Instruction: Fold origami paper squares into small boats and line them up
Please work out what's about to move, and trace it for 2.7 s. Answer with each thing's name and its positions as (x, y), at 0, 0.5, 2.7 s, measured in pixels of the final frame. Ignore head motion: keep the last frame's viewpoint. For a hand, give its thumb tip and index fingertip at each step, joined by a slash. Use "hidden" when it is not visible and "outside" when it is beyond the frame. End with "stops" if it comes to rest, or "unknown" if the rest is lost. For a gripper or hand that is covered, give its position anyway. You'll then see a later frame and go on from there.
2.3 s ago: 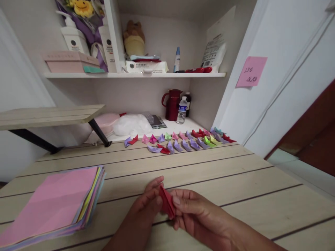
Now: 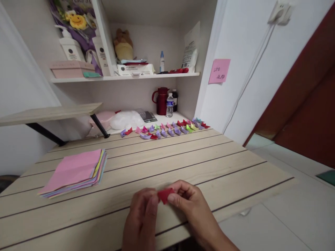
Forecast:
red folded origami paper: (165, 195) (163, 197) (153, 161)
left hand: (156, 195)/(155, 192) (159, 197)/(158, 199) (142, 155)/(147, 167)
right hand: (166, 194)/(167, 194) (163, 199)/(163, 193) (154, 159)/(161, 162)

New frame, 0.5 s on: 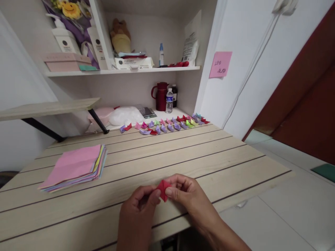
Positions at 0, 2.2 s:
red folded origami paper: (164, 190) (153, 156)
left hand: (160, 190)/(159, 192) (142, 150)/(147, 162)
right hand: (164, 192)/(163, 187) (155, 153)/(161, 157)

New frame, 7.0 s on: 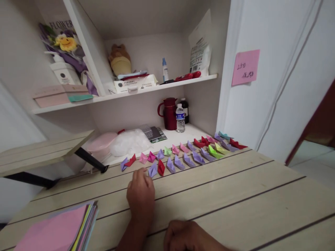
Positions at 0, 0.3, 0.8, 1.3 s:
left hand: (145, 178)/(147, 174) (142, 182)/(147, 180) (147, 182)/(151, 180) (152, 180)/(148, 175)

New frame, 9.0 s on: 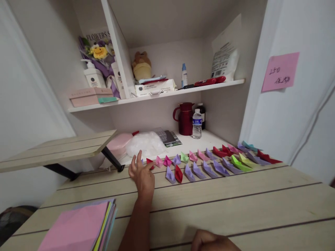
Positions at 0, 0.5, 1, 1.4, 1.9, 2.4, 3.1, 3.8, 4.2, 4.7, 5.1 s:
red folded origami paper: hidden hidden outside (197, 243) outside (206, 227) (210, 220) (204, 240) (207, 218) (202, 239) (207, 234)
left hand: (145, 173)/(156, 166) (146, 172)/(154, 170) (140, 171)/(147, 163) (153, 204)/(163, 197) (177, 216)/(178, 206) (196, 230)/(196, 229) (209, 241)/(212, 243) (195, 222)/outside (194, 222)/(202, 244) (197, 226)/outside (196, 223)/outside

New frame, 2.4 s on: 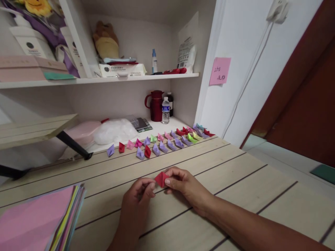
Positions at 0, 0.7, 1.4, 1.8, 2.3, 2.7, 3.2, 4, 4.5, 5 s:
red folded origami paper: (161, 180) (164, 175) (158, 187) (163, 175) (157, 187) (161, 184) (156, 186) stops
left hand: (155, 184)/(156, 185) (162, 188)/(165, 189) (152, 177)/(148, 203) (152, 178)/(158, 191) (154, 179)/(149, 199) (153, 178)/(149, 205) (152, 178)/(149, 197) (152, 180)/(147, 198) (153, 180)/(148, 198) (153, 179)/(150, 198)
right hand: (165, 179)/(166, 180) (167, 174)/(167, 180) (165, 181)/(163, 188) (164, 176)/(166, 185) (167, 185)/(160, 188) (170, 179)/(165, 185) (165, 186)/(159, 178) (158, 202)/(157, 170) (163, 185)/(160, 175) (158, 199)/(158, 167)

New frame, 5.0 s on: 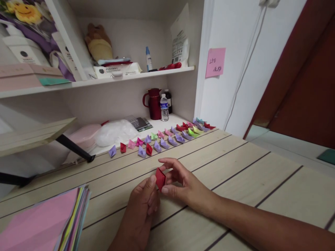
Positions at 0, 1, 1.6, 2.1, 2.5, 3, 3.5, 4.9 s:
right hand: (162, 193)/(160, 162) (165, 184)/(156, 172) (166, 186)/(163, 176) (166, 185)/(160, 174) (168, 186)/(164, 178) (166, 184)/(161, 175) (168, 184)/(160, 176) (163, 184)/(159, 174)

